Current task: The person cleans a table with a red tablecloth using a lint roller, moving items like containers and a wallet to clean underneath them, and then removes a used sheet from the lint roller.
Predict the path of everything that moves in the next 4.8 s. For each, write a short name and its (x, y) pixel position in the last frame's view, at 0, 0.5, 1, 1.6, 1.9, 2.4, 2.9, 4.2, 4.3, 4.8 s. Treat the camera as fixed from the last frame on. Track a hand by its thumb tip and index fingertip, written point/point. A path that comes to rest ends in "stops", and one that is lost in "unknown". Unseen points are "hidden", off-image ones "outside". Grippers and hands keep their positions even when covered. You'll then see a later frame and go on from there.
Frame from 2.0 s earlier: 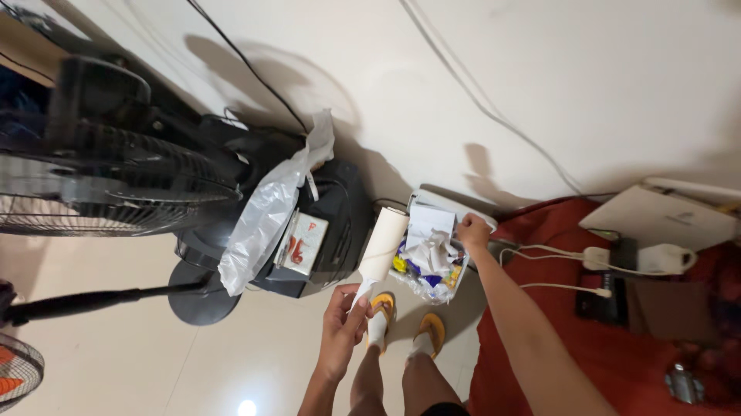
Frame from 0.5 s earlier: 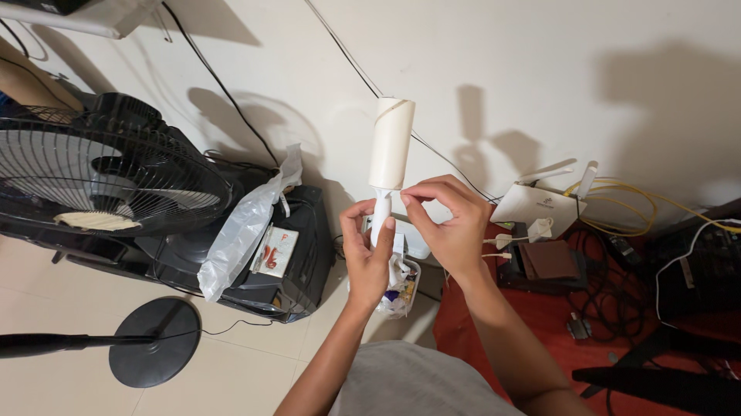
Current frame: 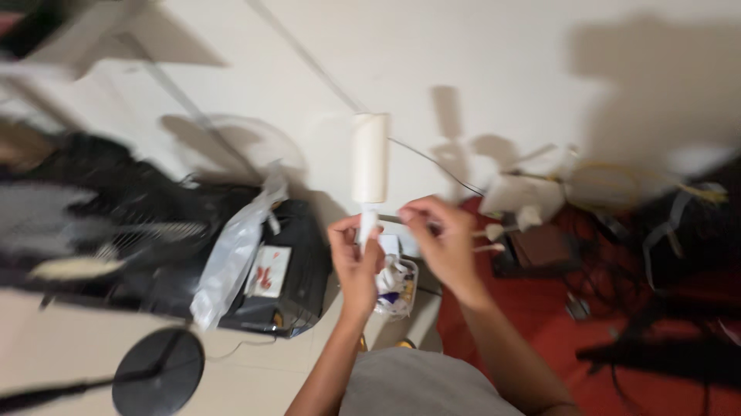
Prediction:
white lint roller: (370, 169) (515, 262) outside outside outside outside outside outside outside outside
left hand: (375, 233)/(364, 224) (476, 299)/(480, 302) (519, 390)/(517, 391) (525, 413)/(518, 414) outside outside outside (512, 413)/(503, 413) (511, 411)/(502, 412) (521, 411)/(513, 411)
right hand: (409, 218)/(405, 212) (493, 305)/(485, 290) outside outside outside outside outside outside outside outside

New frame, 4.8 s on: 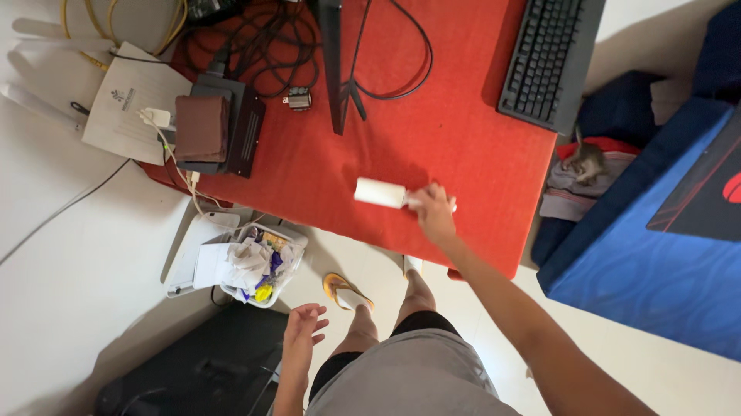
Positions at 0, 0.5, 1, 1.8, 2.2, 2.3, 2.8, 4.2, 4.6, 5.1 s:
white lint roller: (386, 194) (377, 150) (367, 187) (380, 201) (364, 255) (370, 212) (356, 227) (359, 149) (358, 154) (360, 160)
small dark gray plug adapter: (299, 98) (299, 98) (299, 98) (299, 98) (299, 98) (299, 98) (299, 98) (280, 203) (296, 95) (303, 119)
coiled black power cable: (264, 52) (264, 52) (264, 52) (264, 52) (264, 52) (264, 52) (264, 52) (264, 52) (264, 52) (283, 85)
left hand: (313, 312)/(318, 308) (303, 279)/(308, 276) (286, 298)/(294, 292) (291, 294)/(298, 289) (291, 291)/(297, 287) (290, 291)/(296, 289) (299, 269)/(302, 267) (310, 211)/(297, 192) (326, 117)/(316, 98) (321, 146)/(325, 140)
right hand: (419, 207)/(410, 199) (409, 170)/(406, 158) (394, 206)/(393, 193) (409, 219)/(407, 208) (398, 263)/(394, 251) (399, 236)/(398, 224) (386, 242)/(383, 230) (407, 173)/(415, 160) stops

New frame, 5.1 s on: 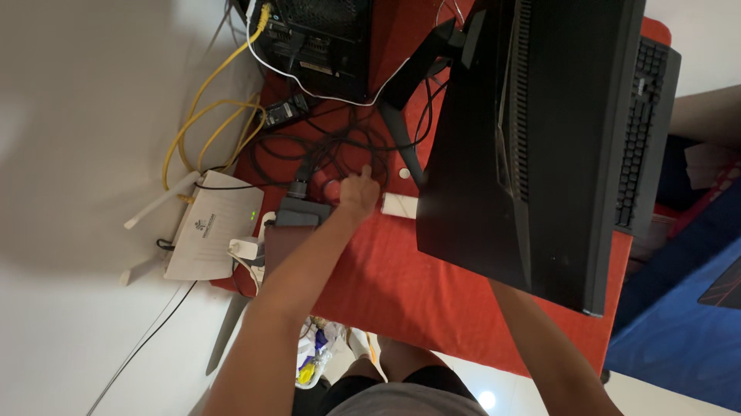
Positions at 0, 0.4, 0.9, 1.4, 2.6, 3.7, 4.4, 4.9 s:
white lint roller: (402, 207) (406, 215) (401, 176) (399, 176) (395, 174) (396, 175) (407, 177) (392, 196)
small dark gray plug adapter: (367, 181) (367, 195) (361, 174) (365, 160) (374, 152) stops
coiled black power cable: (342, 150) (345, 157) (343, 154) (352, 151) (364, 147) (366, 140) stops
left hand: (365, 198)/(367, 191) (357, 219)/(368, 192) (361, 200)/(374, 176) (368, 187)/(377, 171) (377, 178)/(384, 159) (381, 172)/(386, 153) stops
right hand: (452, 215)/(457, 202) (449, 210)/(452, 195) (441, 204)/(442, 187) (438, 207)/(438, 190) (418, 205)/(415, 189) (411, 213)/(406, 195) (421, 209)/(429, 197) (405, 237)/(404, 218)

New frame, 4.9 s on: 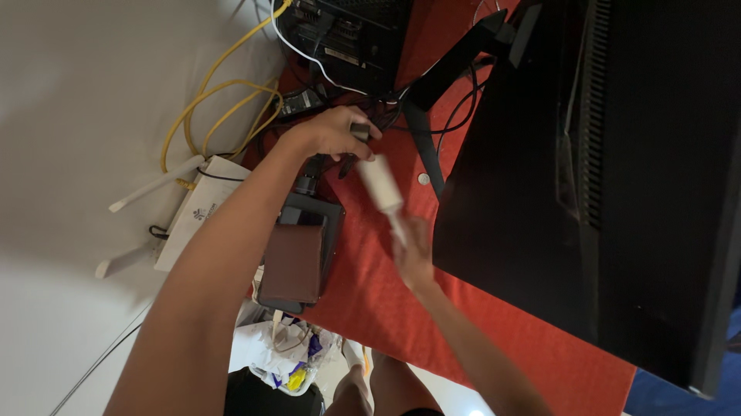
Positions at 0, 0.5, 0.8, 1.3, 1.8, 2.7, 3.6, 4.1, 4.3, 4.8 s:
white lint roller: (382, 188) (361, 203) (423, 198) (405, 190) (398, 202) (394, 189) (377, 285) (417, 212) (416, 176) (392, 271)
coiled black power cable: (354, 122) (359, 113) (358, 112) (362, 112) (370, 112) (369, 109) (361, 110) (354, 109) stops
right hand: (395, 235)/(394, 213) (384, 250)/(383, 226) (415, 246)/(422, 225) (417, 234)/(420, 222) (442, 230)/(432, 218) (430, 213)/(424, 198) (425, 291)/(411, 289) (474, 249)/(470, 243) (463, 228)/(460, 223) (441, 281)/(426, 274)

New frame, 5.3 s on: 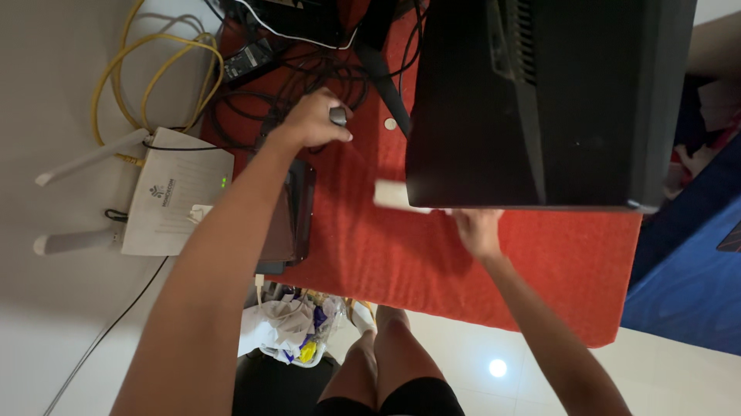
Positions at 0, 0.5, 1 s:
white lint roller: (399, 196) (383, 255) (386, 152)
small dark gray plug adapter: (338, 116) (340, 122) (323, 91)
left hand: (347, 140)/(346, 117) (343, 144)/(345, 121) (331, 102)/(319, 75)
right hand: (457, 214)/(454, 210) (436, 256)/(424, 256) (456, 175)/(447, 171)

